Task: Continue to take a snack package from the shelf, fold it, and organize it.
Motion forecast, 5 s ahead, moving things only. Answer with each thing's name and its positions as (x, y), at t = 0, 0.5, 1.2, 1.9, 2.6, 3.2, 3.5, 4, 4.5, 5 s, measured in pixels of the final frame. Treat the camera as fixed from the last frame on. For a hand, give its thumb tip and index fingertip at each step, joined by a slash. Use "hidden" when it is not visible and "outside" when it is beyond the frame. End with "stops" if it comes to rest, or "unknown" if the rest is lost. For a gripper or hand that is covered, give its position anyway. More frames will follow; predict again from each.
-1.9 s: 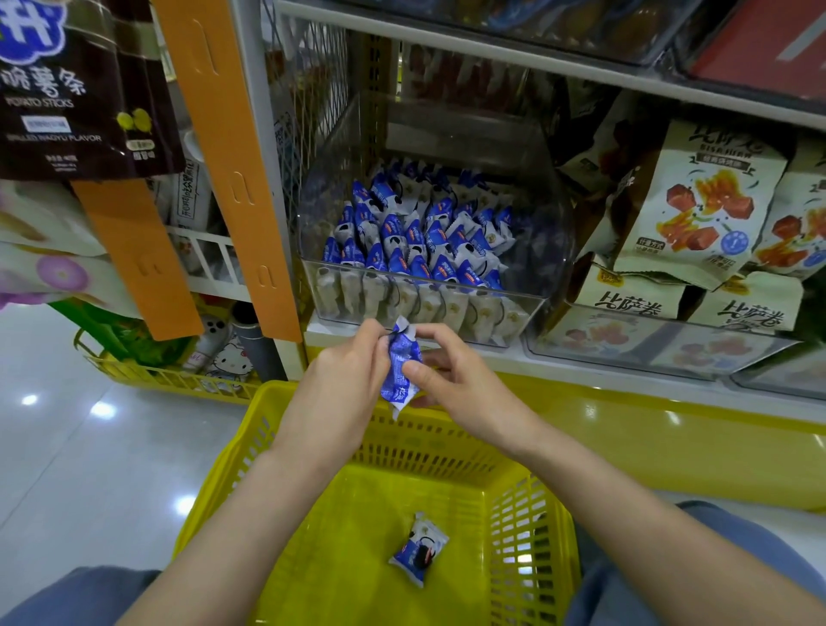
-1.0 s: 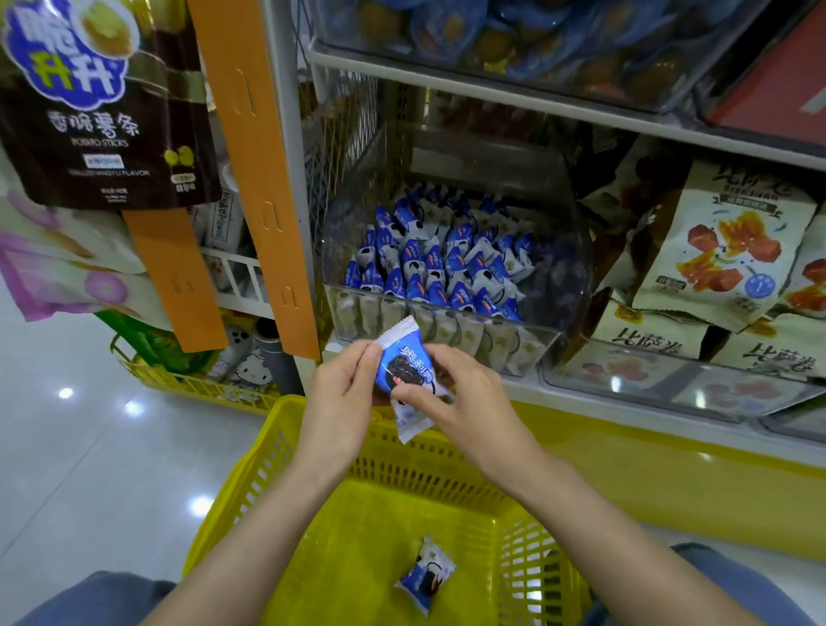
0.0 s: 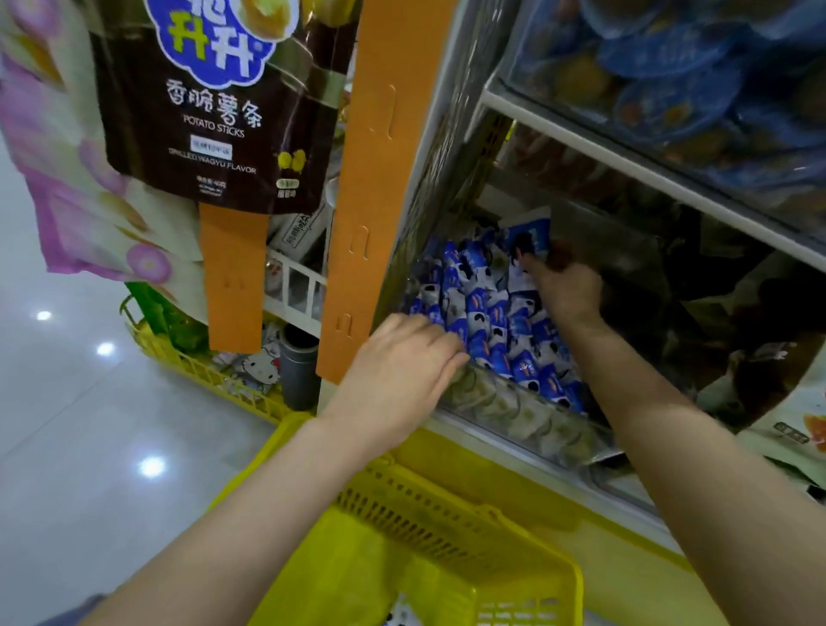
blue and white cookie packet: (527, 245) (506, 254) hidden hidden hidden hidden hidden hidden hidden hidden
blue and white cookie packet: hidden hidden hidden hidden hidden (522, 276) (479, 377) (454, 478) (479, 458) (470, 428)
left hand: (467, 346)/(455, 354) (463, 349)/(451, 363) (462, 345)/(451, 362) (462, 344)/(447, 362) (465, 347)/(453, 364) (464, 327)/(482, 317) (504, 387)/(500, 348) (463, 417)/(463, 440) (496, 458)/(482, 432) (461, 404)/(463, 416)
right hand: (523, 249)/(535, 253) (497, 262)/(509, 265) (486, 258)/(491, 236) (527, 266)/(532, 274) (516, 285)/(530, 289) (545, 264)/(546, 260) (509, 370)/(516, 363) (475, 434)/(467, 452) (509, 429)/(505, 437) (459, 476)/(474, 434)

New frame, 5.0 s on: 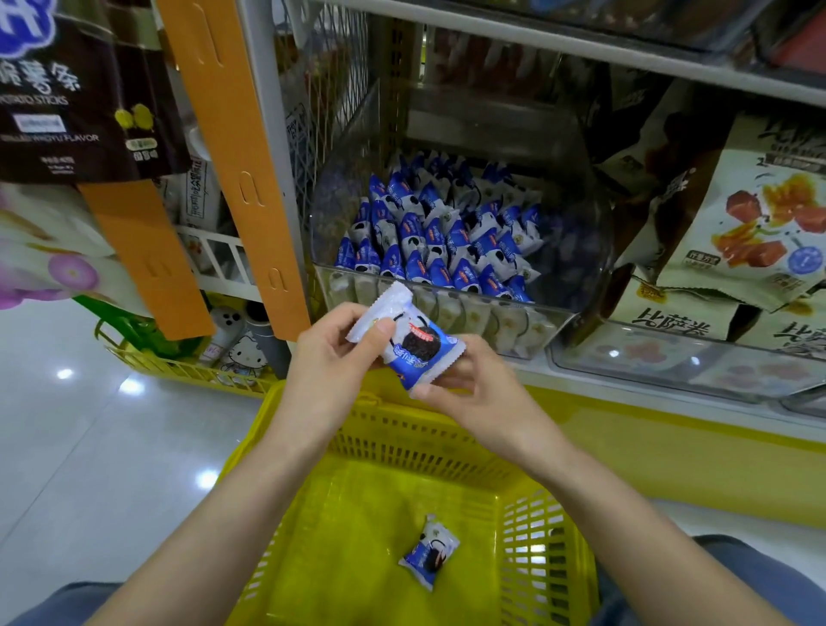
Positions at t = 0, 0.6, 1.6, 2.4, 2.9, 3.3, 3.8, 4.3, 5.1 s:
blue and white cookie packet: (409, 339) (415, 388) (400, 340) (440, 336) (434, 342) (420, 366) (417, 343) (435, 367) (407, 324)
left hand: (390, 318)/(397, 330) (418, 339)/(426, 359) (370, 305)/(407, 324) (439, 363)/(433, 310) (416, 351)/(416, 327) (408, 347)/(394, 350) (441, 366)/(426, 326) (440, 388)/(460, 346) (393, 300)/(403, 289)
right hand: (410, 385)/(421, 347) (424, 349)/(423, 356) (421, 366)/(418, 358) (443, 328)/(436, 320) (421, 343)/(421, 325) (401, 371)/(407, 341) (432, 342)/(417, 312) (454, 317)/(445, 337) (419, 358)/(425, 314)

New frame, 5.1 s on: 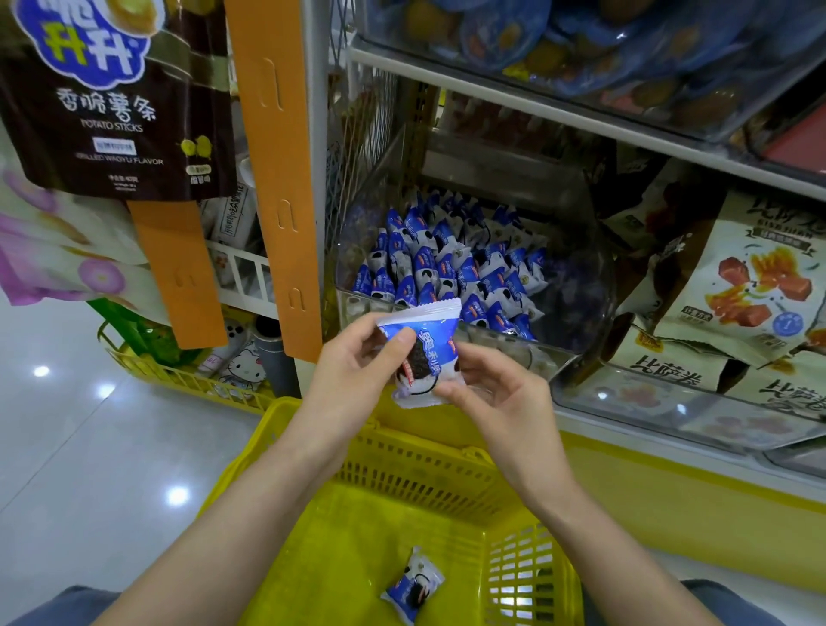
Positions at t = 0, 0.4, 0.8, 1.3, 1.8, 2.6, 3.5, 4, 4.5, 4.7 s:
blue and white cookie packet: (422, 352) (412, 327) (387, 297) (383, 294) (378, 289) (395, 292) (480, 232) (464, 236) hidden hidden
blue and white cookie packet: hidden hidden hidden hidden (482, 199) hidden (365, 294) (372, 297) (394, 328) (418, 353)
left hand: (411, 329)/(420, 319) (418, 319)/(426, 311) (390, 288)/(394, 276) (387, 284)/(389, 267) (376, 282)/(380, 270) (394, 294)/(381, 265) (366, 279)/(368, 267) (372, 283)/(374, 258) (392, 308)/(394, 289) (420, 349)/(421, 322)
right hand: (430, 386)/(441, 344) (447, 337)/(438, 309) (485, 242)/(494, 241) (474, 254)/(490, 247) (489, 189)/(501, 194) (401, 309)/(413, 270) (484, 235)/(494, 227) (466, 244)/(471, 241) (438, 232)/(420, 250) (429, 314)/(424, 321)

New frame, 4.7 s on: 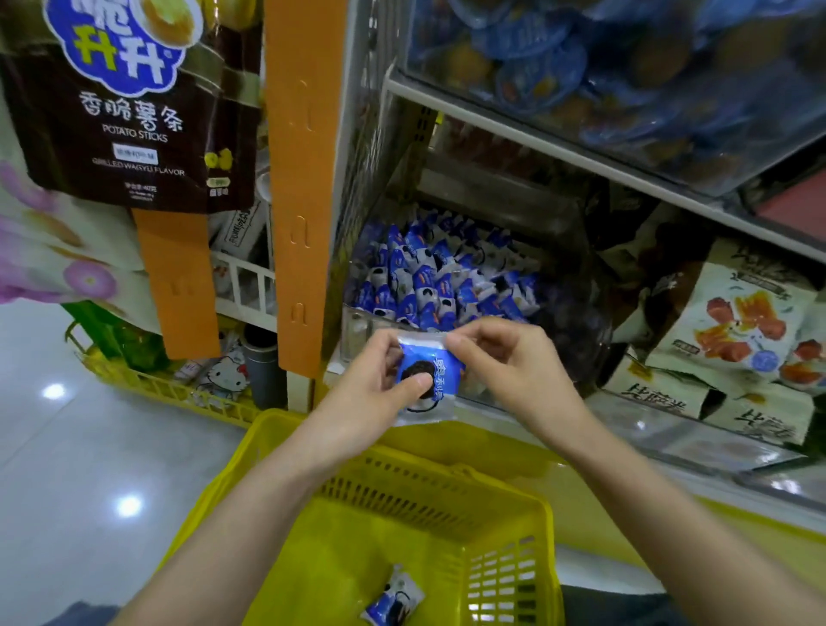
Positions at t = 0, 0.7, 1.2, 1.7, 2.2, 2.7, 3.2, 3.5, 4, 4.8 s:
blue and white cookie packet: (427, 376) (413, 449) (426, 396) (431, 454) (444, 422) (418, 390) (436, 396) (438, 399) (421, 423) (429, 405)
left hand: (428, 371)/(429, 344) (422, 396)/(422, 420) (389, 366)/(398, 377) (430, 399)/(436, 410) (424, 402)/(422, 392) (412, 382)/(409, 360) (442, 405)/(432, 364) (416, 403)/(434, 377) (413, 393)/(411, 395) (423, 386)/(434, 386)
right hand: (440, 338)/(436, 345) (428, 411)/(432, 418) (438, 421)/(441, 398) (440, 403)/(440, 412) (459, 386)/(452, 392) (427, 422)/(422, 427) (440, 400)/(423, 397) (431, 410)/(438, 398) (408, 438)/(409, 396) (403, 445)/(432, 370)

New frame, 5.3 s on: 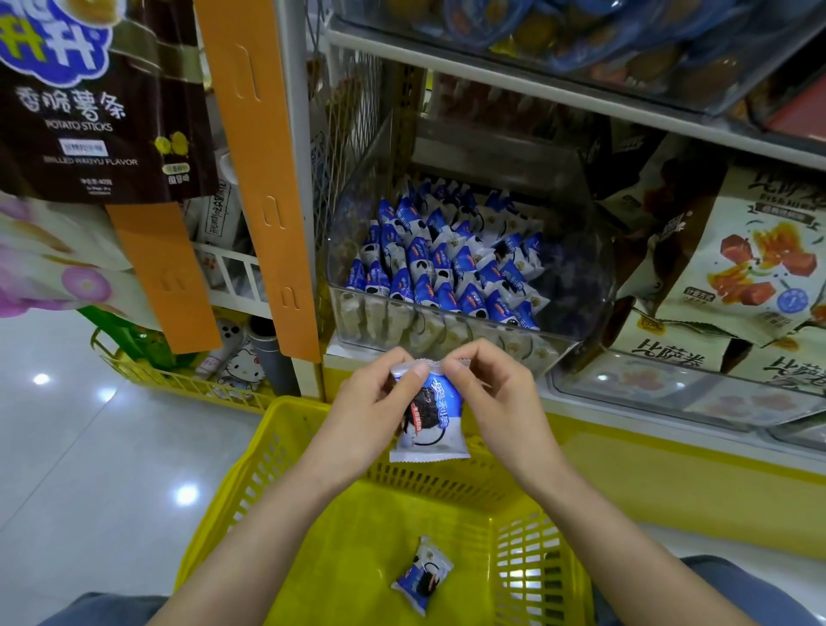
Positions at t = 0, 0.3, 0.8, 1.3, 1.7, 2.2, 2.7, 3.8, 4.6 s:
blue and white cookie packet: (430, 413) (415, 374) (505, 215) (493, 215) (487, 230) hidden hidden hidden hidden
blue and white cookie packet: hidden hidden hidden hidden hidden hidden hidden (415, 381) (430, 389)
left hand: (428, 362)/(415, 393) (393, 333)/(405, 361) (417, 273)/(417, 259) (421, 292)/(409, 314) (419, 294)/(407, 312) (418, 291)/(411, 311) (418, 291)/(411, 310) (437, 391)/(424, 353) (433, 368)/(431, 368)
right hand: (439, 359)/(437, 375) (420, 378)/(417, 356) (514, 216)/(509, 218) (497, 227)/(509, 219) (480, 240)/(493, 245) (517, 213)/(514, 217) (492, 232)/(504, 240) (429, 353)/(422, 360) (446, 352)/(444, 364)

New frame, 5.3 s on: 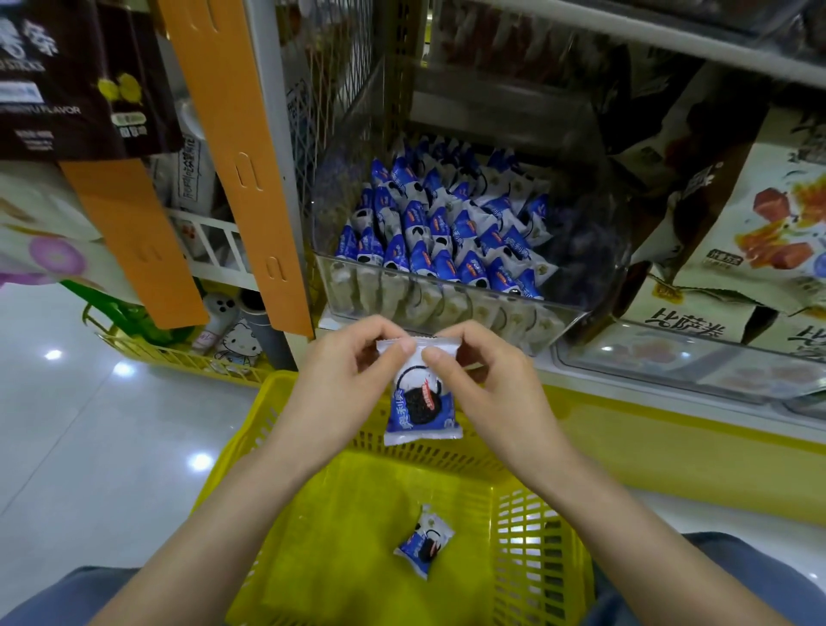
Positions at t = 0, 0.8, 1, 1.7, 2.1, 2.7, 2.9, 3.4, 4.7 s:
blue and white cookie packet: (421, 391) (393, 328) (395, 330) (424, 346) (411, 362) (415, 349) (406, 340) (417, 305) (352, 224)
left hand: (414, 336)/(419, 355) (394, 305)/(416, 304) (399, 317)/(411, 288) (409, 344)/(427, 332) (400, 333)/(404, 334) (405, 323)/(414, 328) (385, 303)/(402, 316) (421, 314)/(423, 286) (358, 230)/(346, 193)
right hand: (421, 347)/(423, 354) (418, 364)/(410, 357) (430, 334)/(423, 316) (426, 340)/(431, 316) (404, 358)/(408, 322) (393, 379)/(423, 317) (414, 351)/(413, 332) (437, 325)/(435, 304) (514, 129)/(515, 148)

